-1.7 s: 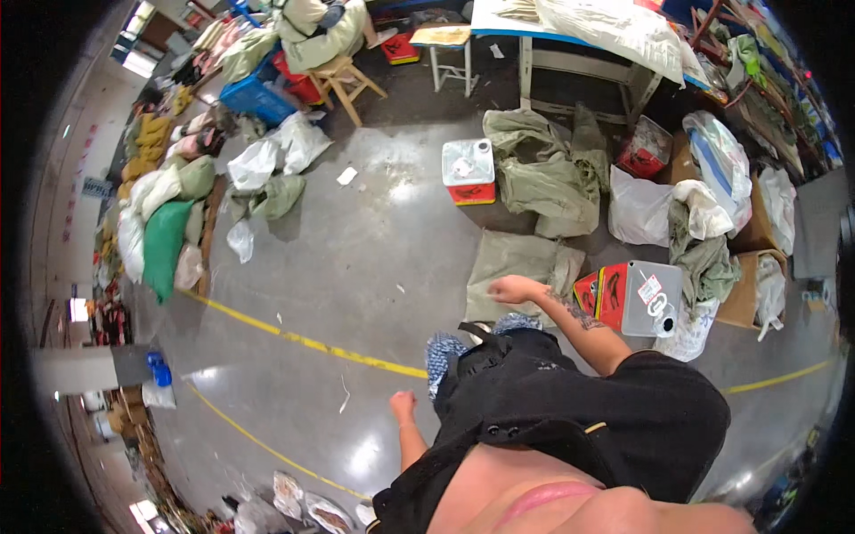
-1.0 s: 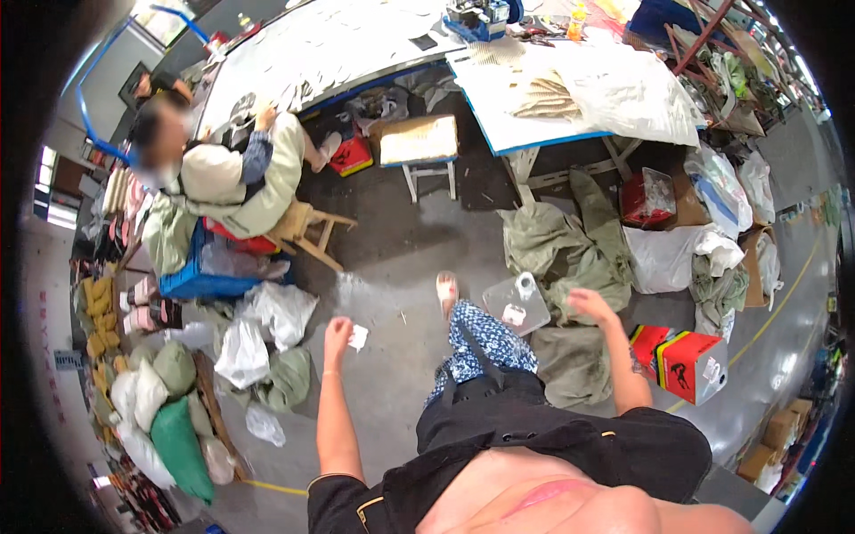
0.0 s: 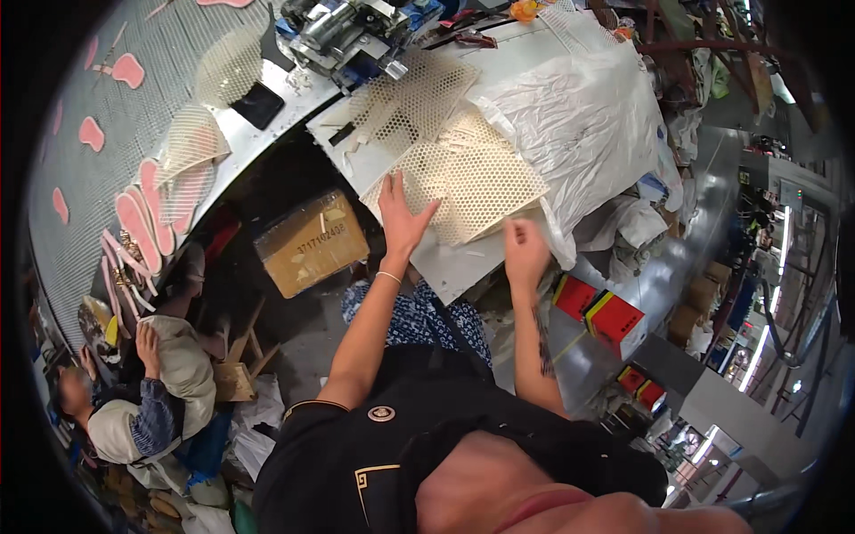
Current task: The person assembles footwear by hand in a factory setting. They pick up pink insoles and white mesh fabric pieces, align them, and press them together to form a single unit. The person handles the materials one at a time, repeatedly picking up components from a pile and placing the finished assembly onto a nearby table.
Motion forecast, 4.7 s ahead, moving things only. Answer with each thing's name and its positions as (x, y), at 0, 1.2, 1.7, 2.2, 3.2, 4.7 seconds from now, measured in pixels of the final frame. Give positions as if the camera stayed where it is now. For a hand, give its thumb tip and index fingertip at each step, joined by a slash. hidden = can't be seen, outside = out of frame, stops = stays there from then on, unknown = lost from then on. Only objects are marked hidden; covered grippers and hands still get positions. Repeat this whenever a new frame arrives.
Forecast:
white woven sack: (577, 123) (706, 223) (714, 276) (596, 227) (636, 291) (636, 291)
stack of cream mesh pieces: (468, 180) (676, 100) (612, 182) (587, 212) (631, 289) hidden
frayed green woven sack: (521, 269) (521, 269) (521, 269) (521, 269) (605, 342) (521, 301)
filled green woven sack: (466, 246) (466, 246) (466, 246) (466, 246) hidden (456, 262)
left hand: (435, 201)/(398, 170) (723, 148)/(719, 125) (706, 248)/(709, 244) (588, 232)/(589, 231) (617, 323)/(620, 324) (445, 299)/(446, 280)

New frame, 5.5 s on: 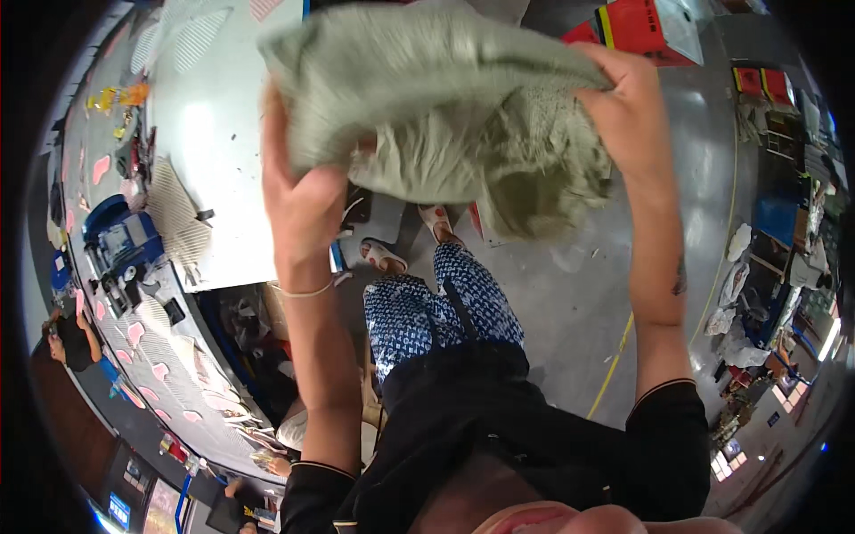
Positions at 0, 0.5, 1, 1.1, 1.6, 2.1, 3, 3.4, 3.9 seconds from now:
filled green woven sack: (448, 113) (546, 219) (574, 290) (564, 320) hidden (89, 143) (175, 62) hidden (102, 83)
left hand: (377, 148)/(332, 66) (242, 376)/(218, 338) (361, 366)/(336, 322) (345, 377)/(324, 336) unknown
right hand: (552, 86)/(542, 63) (743, 219)/(715, 130) (784, 235)/(747, 170) (811, 205)/(783, 150) unknown

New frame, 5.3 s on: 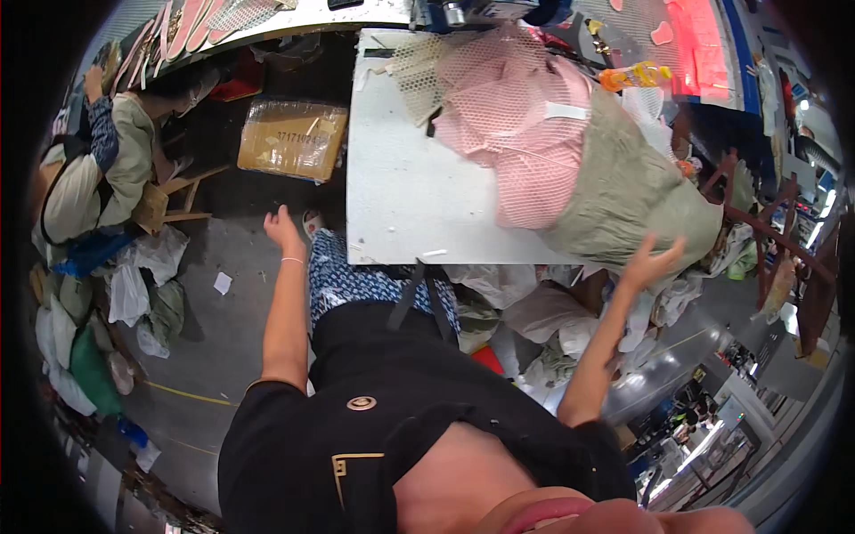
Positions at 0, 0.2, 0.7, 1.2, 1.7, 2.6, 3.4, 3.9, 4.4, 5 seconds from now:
filled green woven sack: (628, 194) (643, 205) stops
cardboard-topped stool: (291, 140) (291, 140) (265, 178) (257, 214) (237, 171) hidden hidden hidden hidden hidden
pink mesh piece: hidden hidden hidden hidden (482, 160) (541, 92) (388, 47) (393, 58) (390, 60) (384, 4)
left hand: (288, 203)/(280, 209) (279, 180)/(289, 191) (259, 203)/(264, 204) (241, 238)/(236, 243) (316, 31)/(324, 25) outside outside/(387, 2) (390, 18)/(398, 27) (408, 10)/(397, 27) outside
right hand: (655, 233)/(684, 238) (542, 292)/(572, 279) (469, 239)/(482, 202) (561, 158)/(564, 149) (532, 171)/(537, 177) (497, 56)/(498, 32) (400, 65)/(401, 59) (428, 40)/(439, 33) (405, 71)/(419, 65) (416, 8)/(411, 13)

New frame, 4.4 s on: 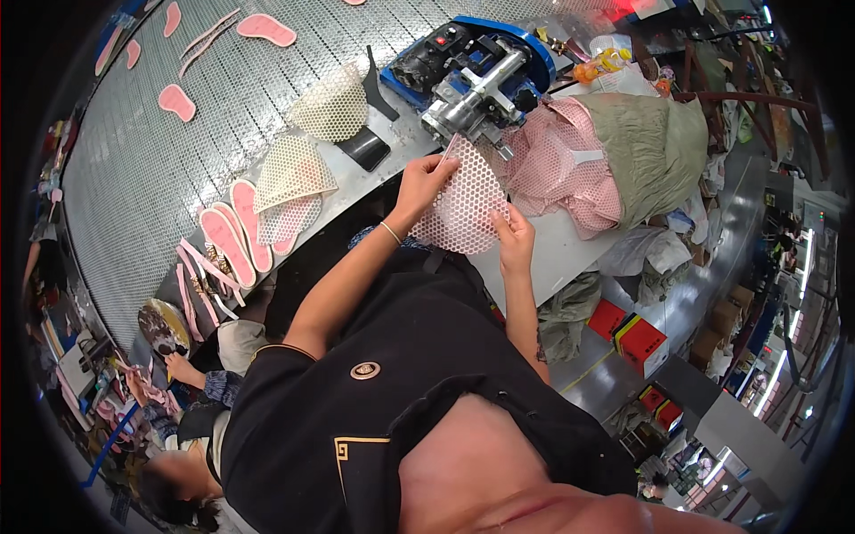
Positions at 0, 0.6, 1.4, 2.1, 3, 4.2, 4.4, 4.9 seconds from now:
pink mesh piece: (462, 200) (416, 155) (329, 124) (267, 61) outside stops
pink mesh piece: hidden hidden hidden hidden hidden (607, 160) (658, 167) (484, 203)
left hand: (455, 162)/(452, 177) (400, 148)/(395, 149) (325, 148)/(341, 151) (261, 75)/(265, 70) outside (390, 214)/(379, 182) (475, 205)/(478, 183) (468, 175)/(475, 183)
right hand: (493, 213)/(493, 199) (455, 154)/(451, 157) (414, 149)/(403, 117) outside outside (625, 180)/(627, 178) (664, 203)/(660, 196) (506, 238)/(499, 232)

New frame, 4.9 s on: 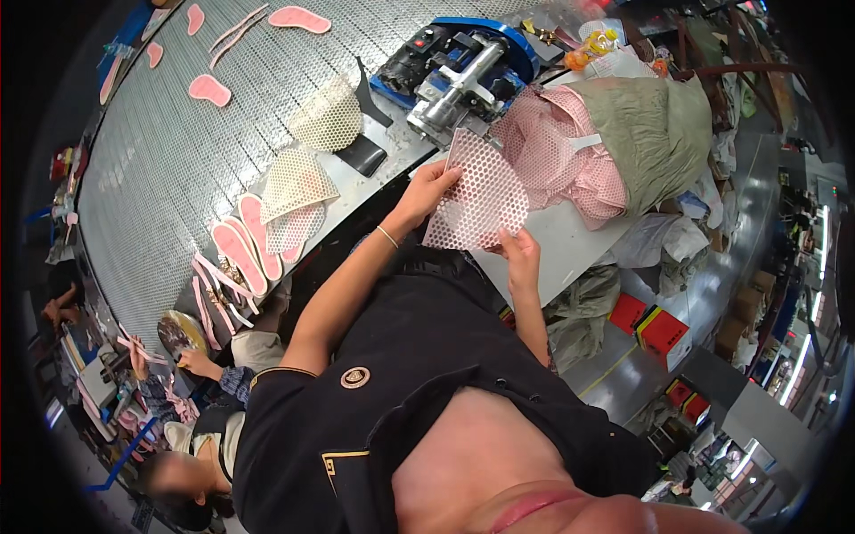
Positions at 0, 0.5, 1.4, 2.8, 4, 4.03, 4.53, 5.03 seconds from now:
pink mesh piece: (478, 196) (447, 173) (416, 147) outside stops
pink mesh piece: hidden hidden hidden hidden hidden hidden (527, 160) (502, 155)
left hand: (460, 170)/(469, 178) (419, 143)/(431, 147) (402, 167)/(427, 176) (363, 25)/(347, 2) (334, 218)/(321, 193) (334, 222)/(322, 197) (385, 231)/(383, 214) (491, 212)/(486, 169)
right hand: (504, 229)/(498, 225) (470, 203)/(464, 199) (462, 114)/(460, 129) outside (530, 165)/(547, 152) (529, 168)/(547, 157) (551, 176)/(554, 172) (474, 231)/(481, 196)

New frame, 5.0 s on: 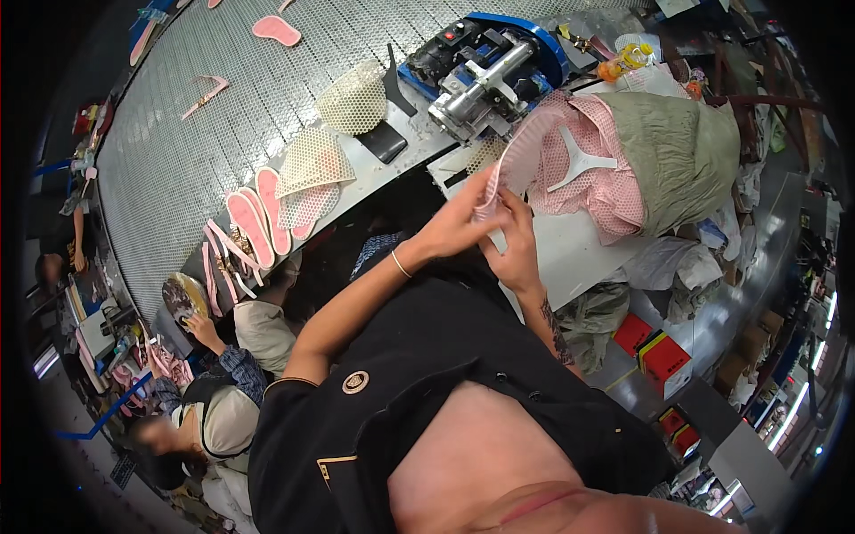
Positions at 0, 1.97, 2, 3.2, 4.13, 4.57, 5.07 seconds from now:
pink mesh piece: (518, 158) (443, 153) (447, 153) (297, 81) outside outside hidden
left hand: (500, 215)/(501, 170) (428, 186)/(434, 193) (437, 192)/(442, 199) (291, 92)/(286, 96) (375, 47)/(365, 25) (314, 129)/(295, 108) (327, 183)/(310, 162)
right hand: (482, 232)/(492, 197) (478, 145)/(477, 154) (483, 145)/(482, 155) outside outside outside (531, 174)/(549, 163)

